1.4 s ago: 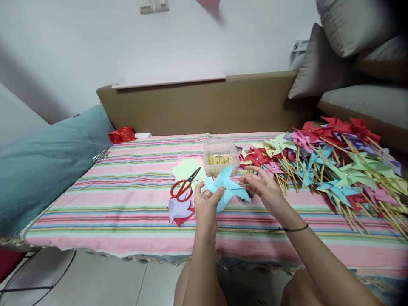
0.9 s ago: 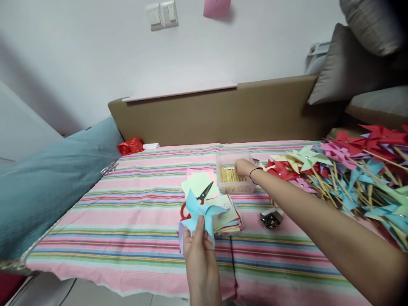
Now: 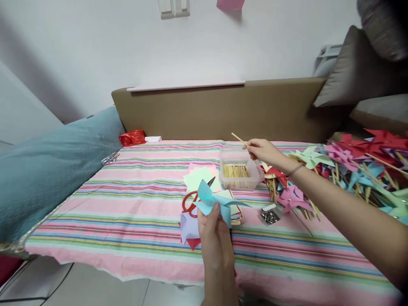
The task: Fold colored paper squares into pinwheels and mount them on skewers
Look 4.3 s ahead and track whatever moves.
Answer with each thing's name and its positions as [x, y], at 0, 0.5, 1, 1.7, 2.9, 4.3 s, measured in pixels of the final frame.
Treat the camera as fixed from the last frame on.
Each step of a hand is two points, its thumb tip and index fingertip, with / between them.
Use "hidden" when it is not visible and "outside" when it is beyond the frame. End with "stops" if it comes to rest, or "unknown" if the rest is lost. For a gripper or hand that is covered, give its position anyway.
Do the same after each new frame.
light blue paper pinwheel: [215, 202] [252, 214] [254, 230] [258, 227] [263, 225] [243, 197]
wooden skewer: [244, 143] [270, 216] [268, 229] [269, 229] [276, 229] [275, 217]
left hand: [216, 203]/[207, 193] [271, 222]/[246, 205] [273, 221]/[246, 200] [282, 220]/[251, 202] [283, 228]/[248, 198] [255, 202]/[234, 196]
right hand: [250, 148]/[244, 151] [296, 235]/[286, 237] [305, 243]/[296, 257] [308, 243]/[299, 256] [313, 245]/[298, 242] [306, 232]/[292, 230]

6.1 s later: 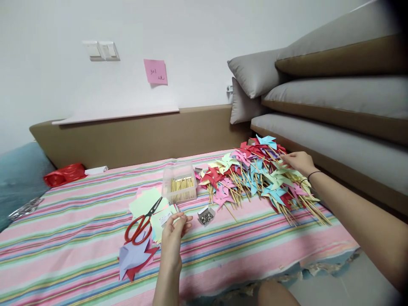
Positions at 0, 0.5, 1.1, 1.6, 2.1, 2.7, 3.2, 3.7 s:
pale green paper square: [161, 224] [161, 224] [161, 224] [161, 224] [161, 224] [156, 238] [155, 237] [152, 240]
small white box: [166, 218] [166, 218] [166, 218] [169, 220] [148, 217] [148, 224] [145, 227] [141, 225]
left hand: [187, 214]/[183, 214] [179, 218]/[176, 218] [158, 233]/[160, 226] [169, 229]/[166, 222] [151, 219]/[151, 221] [152, 222]/[152, 225] [149, 223]/[148, 227] [145, 223]/[147, 225]
right hand: [281, 155]/[282, 162] [296, 158]/[294, 160] [208, 222]/[209, 218] [183, 235]/[174, 233] [175, 236]/[174, 233] [176, 240]/[178, 237] [181, 232]/[177, 235] [173, 235]/[179, 237]

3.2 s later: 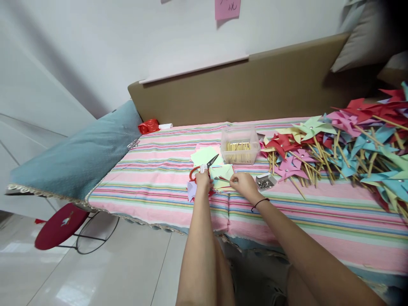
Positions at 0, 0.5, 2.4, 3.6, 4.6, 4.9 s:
pale green paper square: [222, 173] [223, 174] [244, 170] [319, 215] [305, 202] [303, 207]
small white box: [203, 169] [201, 167] hidden [229, 175] stops
right hand: [233, 182]/[230, 183] [227, 182]/[232, 185] [247, 160]/[246, 167] [307, 188]/[296, 178] [285, 197]/[280, 197] [279, 194]/[279, 192]

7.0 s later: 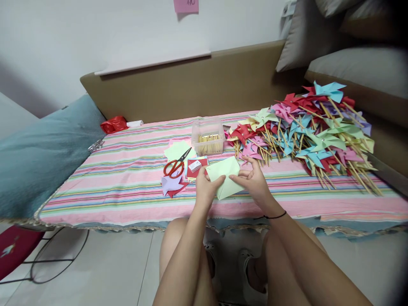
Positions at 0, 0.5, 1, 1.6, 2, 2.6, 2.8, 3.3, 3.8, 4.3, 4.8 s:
pale green paper square: [226, 177] [228, 184] [228, 191] [229, 192] [229, 192] [229, 192] [229, 192] [230, 191] [230, 182] stops
left hand: [227, 176]/[215, 168] [218, 169]/[214, 169] [223, 180]/[223, 177] [229, 188]/[226, 180] [228, 188]/[221, 179] [230, 185]/[222, 179] [230, 186]/[223, 182] [232, 186]/[225, 180] [225, 173]/[215, 165] [229, 175]/[215, 165] [228, 176]/[213, 164]
right hand: [230, 176]/[241, 158] [231, 181]/[237, 161] [230, 187]/[232, 165] [230, 187]/[232, 165] [230, 188]/[232, 166] [230, 188]/[232, 166] [230, 188]/[233, 166] [230, 184]/[234, 164] [234, 177]/[242, 161] [231, 178]/[240, 162] [231, 179]/[239, 162]

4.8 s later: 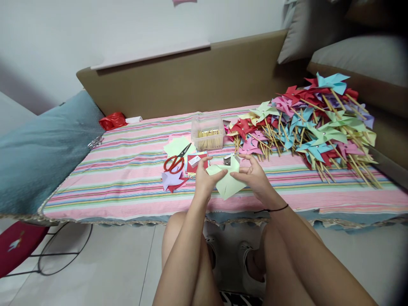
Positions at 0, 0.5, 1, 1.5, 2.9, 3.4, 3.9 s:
pale green paper square: [228, 177] [227, 177] [228, 175] [227, 177] [232, 170] stops
left hand: [228, 170]/[213, 159] [228, 170]/[212, 159] [228, 168]/[214, 159] [228, 171]/[211, 159] [224, 167]/[222, 165] [232, 170]/[229, 168] [233, 170]/[217, 165]
right hand: [230, 173]/[239, 156] [230, 172]/[239, 156] [231, 170]/[240, 157] [231, 172]/[238, 156] [234, 166]/[246, 156] stops

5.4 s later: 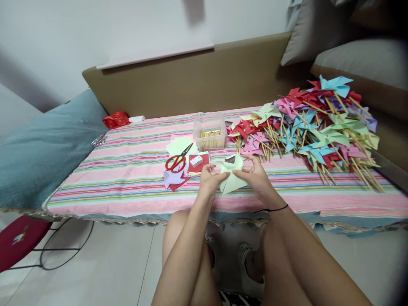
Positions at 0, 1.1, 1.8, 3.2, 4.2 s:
pale green paper square: [231, 174] [231, 175] [231, 176] [217, 163] [225, 162]
left hand: [233, 171]/[214, 167] [231, 173]/[215, 164] [233, 175]/[215, 163] [214, 161]/[203, 159] [224, 162]/[206, 162]
right hand: [233, 170]/[242, 157] [233, 170]/[243, 156] [233, 171]/[243, 156] [235, 169]/[233, 157] [231, 166]/[232, 166]

